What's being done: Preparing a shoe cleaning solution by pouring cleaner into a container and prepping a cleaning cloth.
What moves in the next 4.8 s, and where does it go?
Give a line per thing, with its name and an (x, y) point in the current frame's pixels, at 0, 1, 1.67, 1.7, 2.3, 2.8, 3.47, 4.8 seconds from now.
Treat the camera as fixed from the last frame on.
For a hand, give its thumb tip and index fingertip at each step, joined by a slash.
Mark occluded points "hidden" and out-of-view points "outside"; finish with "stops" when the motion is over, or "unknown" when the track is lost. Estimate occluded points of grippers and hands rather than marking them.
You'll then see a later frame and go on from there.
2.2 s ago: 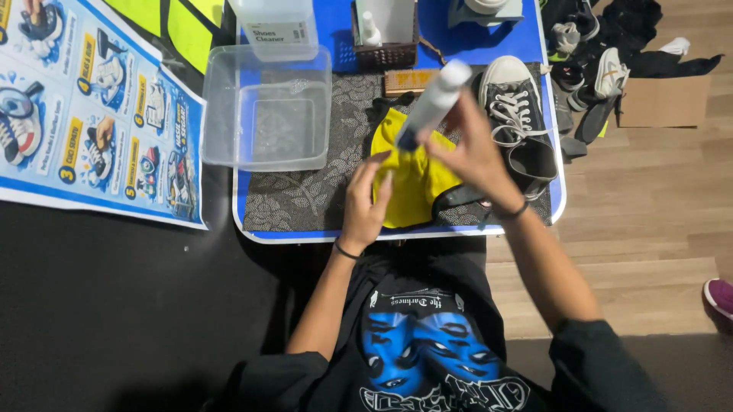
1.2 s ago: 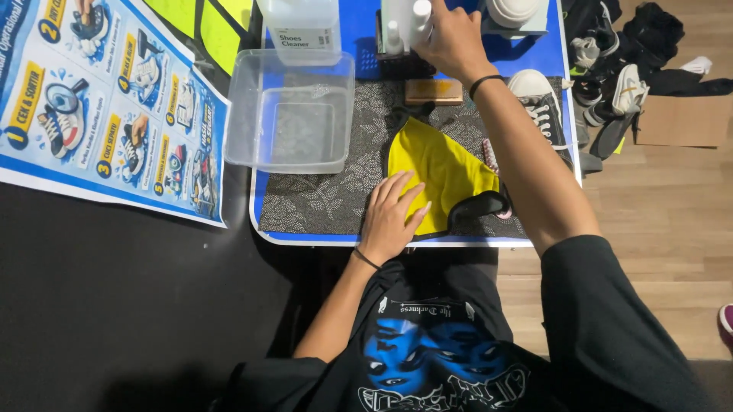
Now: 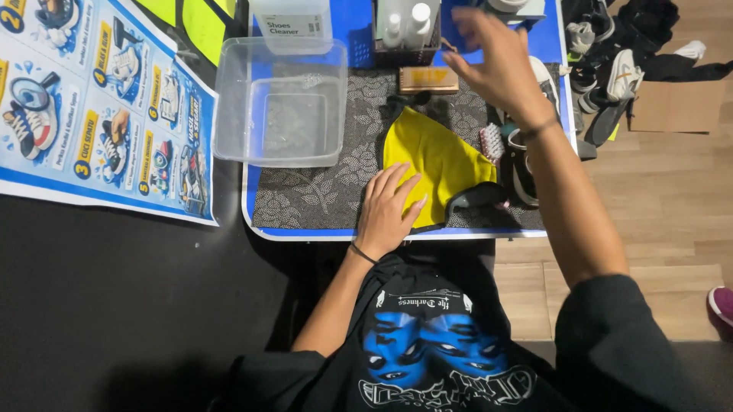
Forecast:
pink brush with white bristles: (495, 158) (499, 183) (489, 145) (489, 145) (463, 131) (456, 130) (353, 107) (306, 86)
right hand: (444, 59)/(453, 25) (500, 181)/(482, 137) (483, 119)/(481, 103) (486, 119)/(485, 105) (472, 127)/(465, 104) (464, 140)/(472, 132) (376, 106)/(369, 98) (315, 72)/(323, 72)

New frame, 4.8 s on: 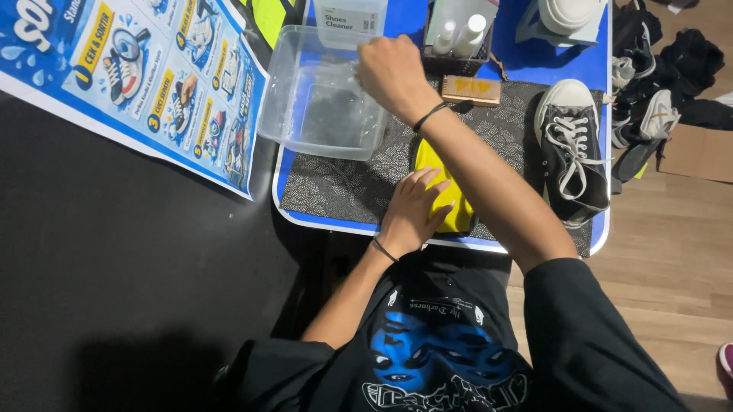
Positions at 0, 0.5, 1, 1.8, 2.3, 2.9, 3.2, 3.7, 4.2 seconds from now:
pink brush with white bristles: (355, 78) (351, 92) (341, 105) (372, 96) (365, 100) (345, 79) (334, 124) (361, 80) (327, 100)
right hand: (363, 67)/(371, 68) (346, 87)/(360, 78) (347, 81)/(360, 86) (368, 87)/(381, 85) (367, 74)/(380, 79) (346, 80)/(359, 74) (340, 108)/(350, 113) (375, 71)/(377, 75) (339, 83)/(344, 94)

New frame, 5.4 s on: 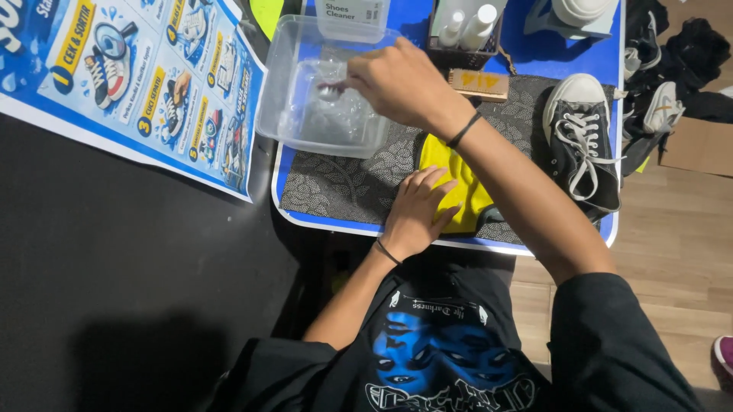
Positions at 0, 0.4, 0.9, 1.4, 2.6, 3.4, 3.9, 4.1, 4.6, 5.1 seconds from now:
pink brush with white bristles: (344, 85) (390, 64) (419, 58) (523, 96) (540, 134) stops
yellow and grey microfiber cloth: (459, 182) (459, 182) (459, 182) (459, 182) (463, 168) (442, 189) (455, 204) (459, 226) (467, 215) (501, 173)
left hand: (457, 208)/(454, 184) (457, 207)/(454, 185) (454, 207)/(455, 181) (441, 173)/(434, 154) (422, 149)/(426, 150) (441, 134)/(447, 135) (398, 188)/(395, 166) (403, 223)/(404, 174) (443, 229)/(462, 198) (435, 130)/(450, 126)
right hand: (343, 80)/(363, 84) (385, 56)/(413, 63) (426, 53)/(444, 68) (529, 118)/(508, 120) (479, 216)/(511, 178) (465, 201)/(456, 197) (531, 204)/(531, 199) (509, 231)/(507, 225) (507, 228)/(510, 221) (640, 135)/(637, 135)

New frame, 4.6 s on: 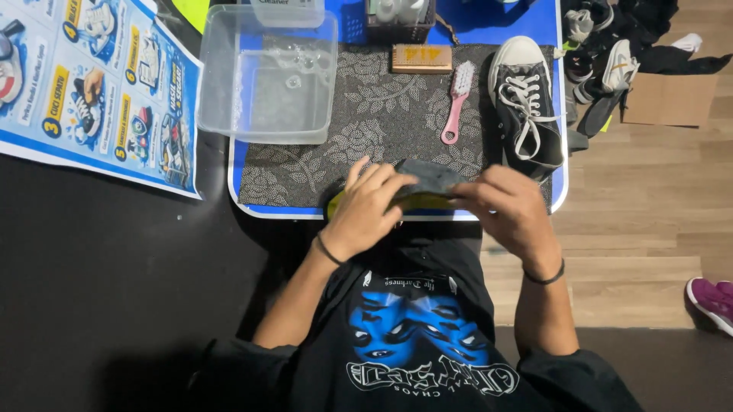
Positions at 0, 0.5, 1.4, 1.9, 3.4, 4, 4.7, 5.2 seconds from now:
yellow and grey microfiber cloth: (418, 188) (432, 140) (398, 215) (396, 201) (379, 207) (418, 110) (407, 159) (412, 112)
left hand: (400, 205)/(412, 173) (362, 104)/(373, 98) (325, 248)/(332, 246) (316, 194)/(315, 192) (380, 236)/(379, 229) (379, 139)/(370, 117) (378, 168)/(365, 144) (370, 122)/(357, 91)
right hand: (457, 196)/(458, 188) (561, 88)/(556, 88) (488, 252)/(488, 252) (477, 192)/(476, 186) (395, 177)/(398, 148) (462, 136)/(471, 109) (443, 161)/(445, 142) (459, 127)/(458, 115)

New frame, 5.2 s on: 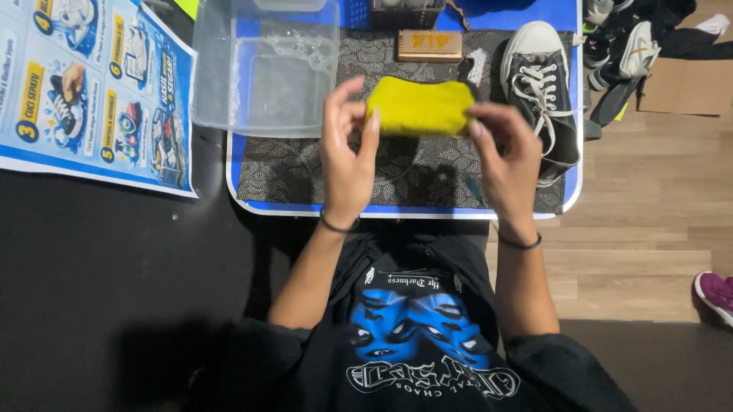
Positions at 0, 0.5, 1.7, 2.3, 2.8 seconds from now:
yellow and grey microfiber cloth: (419, 108) (403, 173) (398, 181) (397, 162) (396, 168)
left hand: (374, 118)/(359, 85) (373, 194)/(358, 167) (389, 220)/(388, 203) (373, 154)/(357, 137) (366, 160)/(366, 150)
right hand: (469, 124)/(468, 111) (436, 184)/(437, 164) (430, 210)/(429, 198) (421, 143)/(429, 135) (418, 158)/(420, 141)

